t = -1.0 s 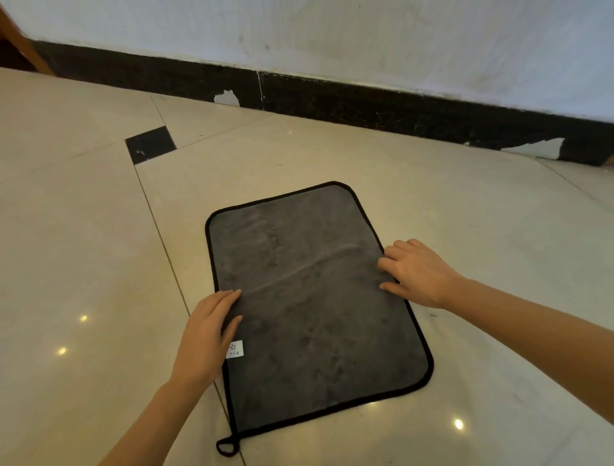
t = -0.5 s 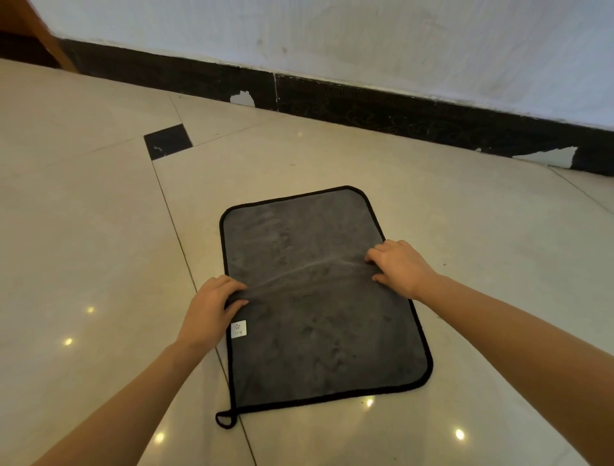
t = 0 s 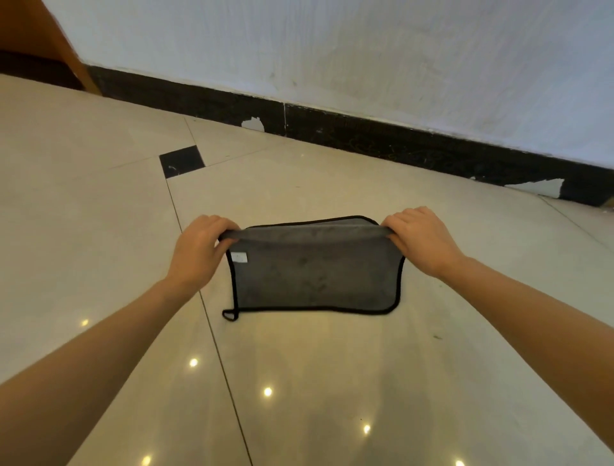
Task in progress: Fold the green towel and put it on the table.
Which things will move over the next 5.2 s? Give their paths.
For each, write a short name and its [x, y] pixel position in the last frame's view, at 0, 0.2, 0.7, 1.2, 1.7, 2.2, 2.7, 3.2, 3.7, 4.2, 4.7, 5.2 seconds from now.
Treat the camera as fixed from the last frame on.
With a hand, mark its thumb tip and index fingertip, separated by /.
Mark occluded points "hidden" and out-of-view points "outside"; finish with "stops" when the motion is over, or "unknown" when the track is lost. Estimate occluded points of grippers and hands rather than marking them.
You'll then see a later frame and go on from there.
gray and green towel with black trim: [315, 261] [321, 204] [326, 273] [325, 310] [373, 313] [382, 315] [369, 312] [373, 314] [387, 280] [382, 290] [376, 258] hidden
left hand: [231, 239]/[233, 233] [227, 184]/[231, 178] [244, 305]/[250, 302] [242, 333]/[259, 317] [370, 294]/[387, 287] [373, 297]/[382, 277] [352, 312]/[336, 278] [354, 314]/[344, 280] [359, 275]/[393, 235] [347, 277]/[359, 271] [328, 219]/[343, 215] unknown
right hand: [386, 233]/[386, 230] [407, 190]/[405, 177] [406, 301]/[399, 301] [383, 348]/[371, 324] [443, 330]/[428, 311] [457, 304]/[449, 276] [385, 311]/[409, 282] [382, 323]/[401, 324] [406, 273]/[398, 263] [421, 289]/[416, 281] [422, 257]/[427, 256] unknown

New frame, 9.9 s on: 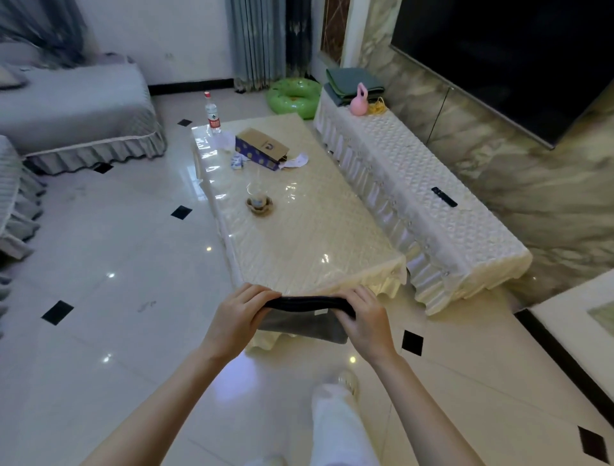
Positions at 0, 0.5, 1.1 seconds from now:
gray and green towel with black trim: [303, 317] [336, 223] [317, 194]
left hand: [272, 297]/[278, 295] [313, 217]/[316, 216] [296, 190]/[301, 186]
right hand: [337, 309]/[331, 298] [353, 215]/[350, 208] [334, 190]/[330, 184]

